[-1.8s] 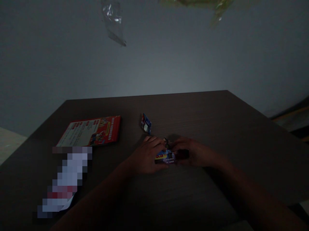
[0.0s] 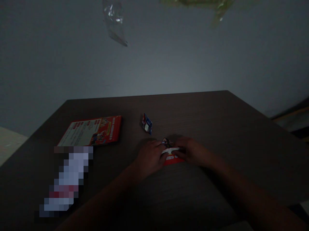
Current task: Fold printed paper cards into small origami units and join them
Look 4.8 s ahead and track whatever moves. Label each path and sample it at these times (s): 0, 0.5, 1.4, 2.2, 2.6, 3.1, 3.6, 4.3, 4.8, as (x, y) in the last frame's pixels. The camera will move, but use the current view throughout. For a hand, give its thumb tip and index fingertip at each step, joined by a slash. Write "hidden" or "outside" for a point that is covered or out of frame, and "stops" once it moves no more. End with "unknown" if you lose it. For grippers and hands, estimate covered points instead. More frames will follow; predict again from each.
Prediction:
left hand: (166, 154)/(168, 151) (168, 152)/(168, 149) (163, 153)/(156, 155) (156, 155)/(149, 157) (152, 157)/(143, 159) (152, 157)/(144, 159) (152, 157)/(149, 153) (156, 148)/(149, 148) (165, 150)/(157, 148)
right hand: (174, 153)/(172, 152) (171, 152)/(170, 150) (175, 151)/(175, 144) (182, 150)/(182, 143) (185, 150)/(185, 144) (187, 149)/(184, 143) (182, 147)/(182, 148) (181, 142)/(182, 144) (179, 143)/(182, 140)

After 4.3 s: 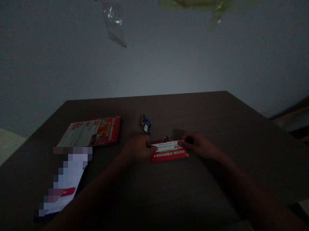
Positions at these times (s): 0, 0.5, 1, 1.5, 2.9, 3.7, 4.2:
folded colorful printed paper card: (168, 150) (169, 148) (171, 147) (168, 139) (171, 151) (167, 145) (166, 145)
left hand: (156, 149)/(149, 148) (164, 150)/(157, 148) (169, 158)/(169, 146) (162, 143)/(163, 140) (164, 160)/(168, 154) (164, 151)/(163, 152) (164, 150)/(162, 151)
right hand: (180, 142)/(182, 144) (179, 143)/(181, 140) (178, 142)/(182, 137) (178, 137)/(177, 134) (174, 142)/(172, 130) (171, 152)/(167, 150) (169, 149)/(172, 150)

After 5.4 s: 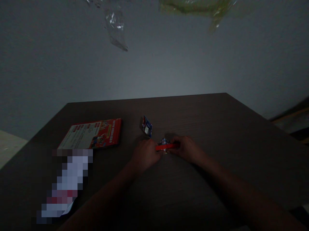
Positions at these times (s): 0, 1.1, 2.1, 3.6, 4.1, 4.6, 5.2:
left hand: (163, 152)/(157, 153) (152, 154)/(147, 157) (152, 154)/(148, 156) (162, 160)/(167, 155) stops
right hand: (169, 150)/(170, 148) (175, 149)/(175, 145) (174, 147)/(175, 147) (174, 146)/(177, 143) (169, 151)/(174, 139) (173, 150)/(174, 141) (175, 147)/(177, 148)

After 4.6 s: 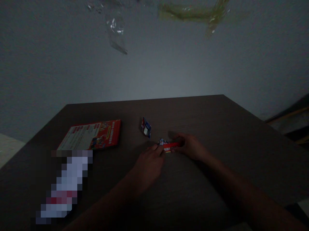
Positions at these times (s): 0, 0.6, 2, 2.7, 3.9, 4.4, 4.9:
folded colorful printed paper card: (165, 146) (165, 146) (166, 146) (165, 146) (162, 147) (163, 147) (160, 151)
left hand: (161, 159)/(166, 155) (162, 160)/(167, 154) (164, 160)/(171, 153) (162, 161)/(168, 153) (154, 154)/(153, 145) (155, 154)/(156, 151) (155, 157)/(157, 155)
right hand: (172, 150)/(173, 141) (173, 147)/(176, 148) (183, 147)/(182, 142) (174, 147)/(177, 146) (171, 146)/(171, 139) (169, 146)/(170, 144) (167, 155)/(163, 153)

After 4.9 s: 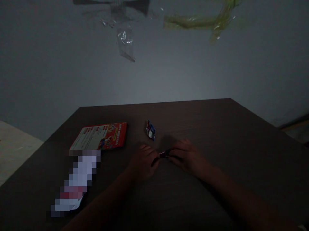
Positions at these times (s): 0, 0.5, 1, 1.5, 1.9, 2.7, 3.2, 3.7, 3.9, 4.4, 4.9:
left hand: (159, 160)/(161, 158) (161, 164)/(164, 160) (160, 168)/(164, 161) (160, 167)/(164, 164) (160, 166)/(162, 164) (156, 162)/(155, 157) (160, 164)/(156, 156) (159, 163)/(156, 159) stops
right hand: (170, 159)/(167, 157) (173, 163)/(168, 162) (170, 165)/(167, 162) (168, 167)/(162, 164) (165, 166)/(162, 165) (164, 162)/(165, 164) (163, 161)/(165, 164) (163, 162)/(165, 163) (162, 162)/(165, 162) (159, 161)/(165, 161) (167, 162)/(168, 160)

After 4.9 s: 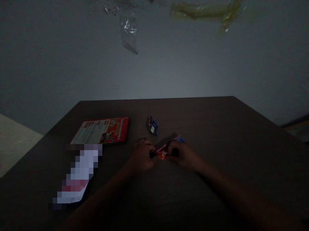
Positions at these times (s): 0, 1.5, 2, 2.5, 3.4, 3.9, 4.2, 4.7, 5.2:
left hand: (160, 157)/(157, 155) (166, 157)/(159, 153) (156, 154)/(154, 153) (154, 153)/(152, 152) (171, 164)/(174, 158) (172, 159)/(172, 161) (171, 159)/(171, 160) (169, 158)/(171, 159) (162, 162)/(167, 159)
right hand: (169, 157)/(170, 156) (173, 157)/(171, 155) (174, 153)/(171, 153) (181, 144)/(179, 137) (174, 154)/(174, 150) (178, 158)/(173, 153) (178, 158)/(173, 153) (175, 156)/(173, 153) (171, 158)/(171, 150)

